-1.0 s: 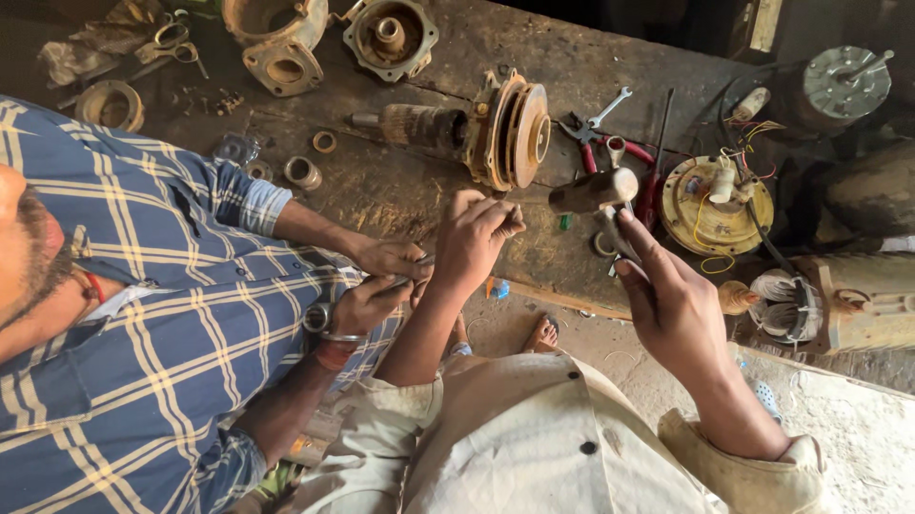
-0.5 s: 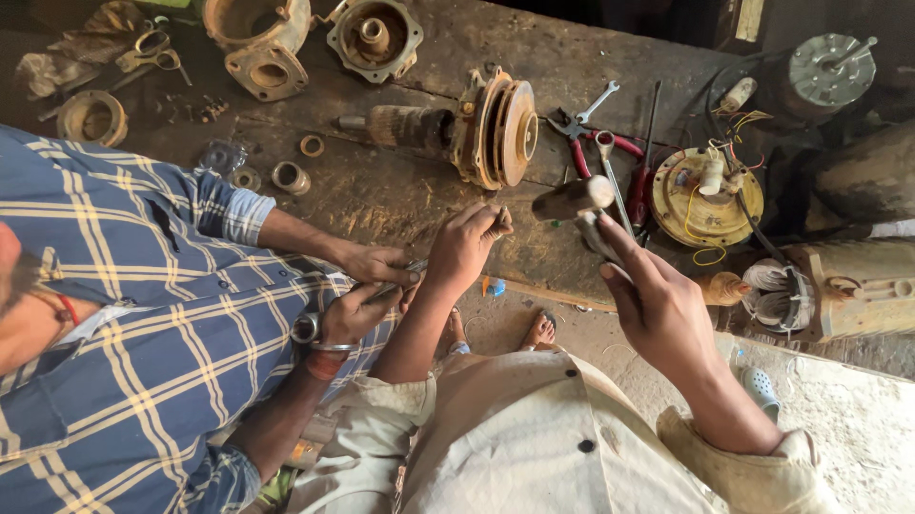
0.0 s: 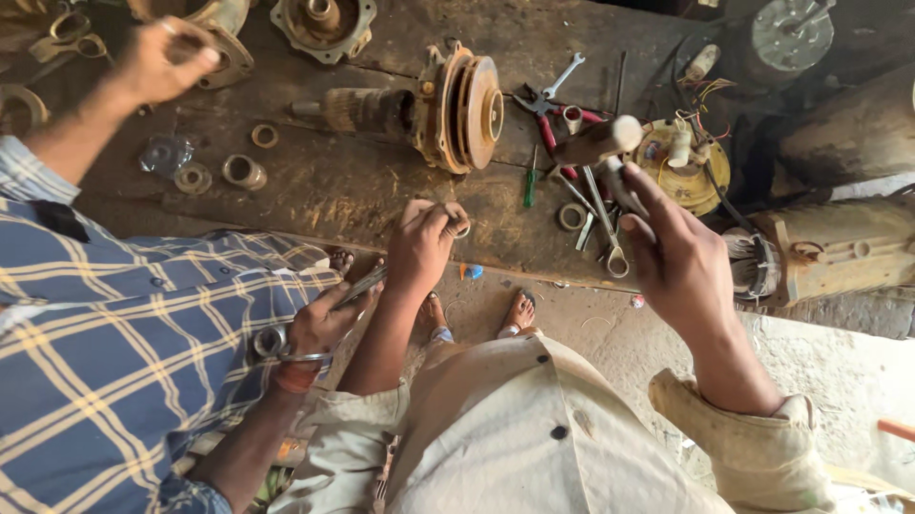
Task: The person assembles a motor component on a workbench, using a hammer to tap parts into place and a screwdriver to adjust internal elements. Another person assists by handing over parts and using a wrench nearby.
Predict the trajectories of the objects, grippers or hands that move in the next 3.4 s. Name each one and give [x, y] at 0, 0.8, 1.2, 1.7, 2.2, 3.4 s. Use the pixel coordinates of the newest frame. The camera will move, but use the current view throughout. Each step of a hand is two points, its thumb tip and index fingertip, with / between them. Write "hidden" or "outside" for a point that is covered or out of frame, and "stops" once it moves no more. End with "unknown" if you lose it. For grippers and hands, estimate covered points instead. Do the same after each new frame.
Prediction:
small metal hammer: [605, 151] [580, 218] [588, 223] [607, 241] [535, 242] [521, 231]
small metal punch: [453, 218] [451, 225] [453, 242] [438, 247] [369, 259] [321, 219]
left hand: [465, 222]/[458, 216] [462, 237]/[451, 232] [460, 257]/[450, 249] [451, 255]/[437, 253] [390, 255]/[388, 252] [338, 226]/[329, 224]
right hand: [626, 222]/[634, 166] [595, 273]/[597, 230] [602, 278]/[606, 235] [618, 290]/[624, 253] [565, 280]/[556, 252] [544, 270]/[542, 237]

